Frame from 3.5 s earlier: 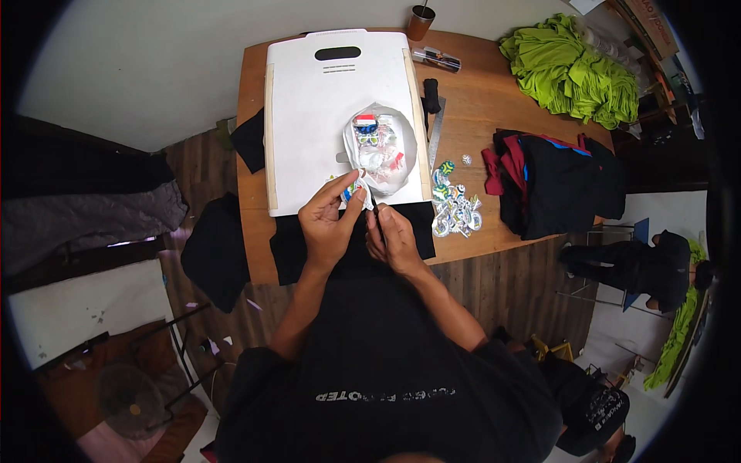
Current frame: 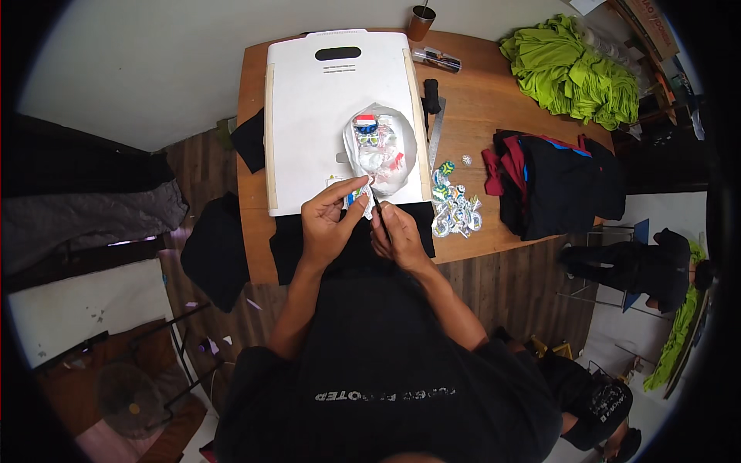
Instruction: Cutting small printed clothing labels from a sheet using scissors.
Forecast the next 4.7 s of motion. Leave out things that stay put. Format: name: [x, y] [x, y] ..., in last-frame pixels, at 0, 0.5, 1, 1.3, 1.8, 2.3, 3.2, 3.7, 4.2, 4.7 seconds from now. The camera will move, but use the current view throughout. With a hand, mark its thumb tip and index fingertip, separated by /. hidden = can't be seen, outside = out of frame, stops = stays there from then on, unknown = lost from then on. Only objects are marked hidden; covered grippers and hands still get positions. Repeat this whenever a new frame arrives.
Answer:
black thread snips: [379, 210] [379, 210] [378, 210] [377, 210] [381, 208] [375, 211] [378, 216] [409, 186] [401, 202] [402, 218]
colorful printed label with white backing: [359, 199] [360, 201] [358, 199] [357, 198] [353, 185] [355, 185] [353, 184] [369, 187] [371, 187] [377, 191]

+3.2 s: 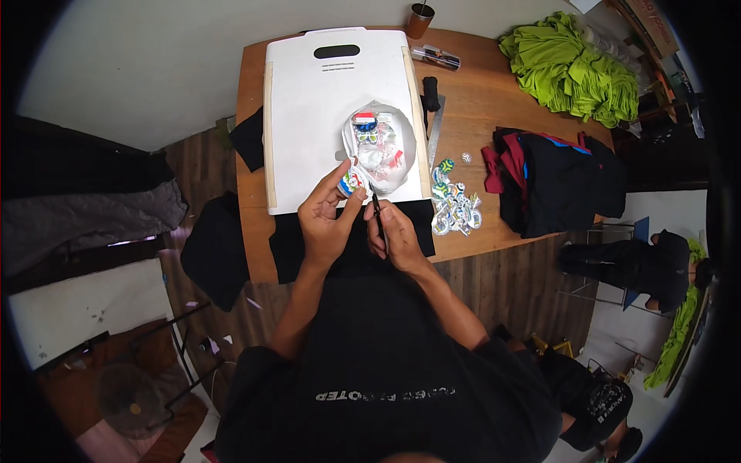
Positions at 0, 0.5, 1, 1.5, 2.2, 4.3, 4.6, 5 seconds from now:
black thread snips: [377, 214] [409, 184] [401, 200] [402, 216] [400, 218] hidden hidden hidden
colorful printed label with white backing: [353, 183] [369, 186] [370, 185] [377, 189] [371, 191] [368, 187] stops
left hand: [357, 189]/[343, 157] [369, 193]/[364, 161] [371, 192]/[365, 168] [376, 196]/[369, 173] [372, 200]/[362, 174] [372, 195]/[363, 170] stops
right hand: [382, 205]/[362, 215] [406, 180]/[384, 179] [403, 191]/[384, 195] [406, 214]/[389, 227] [405, 214]/[391, 230] unknown

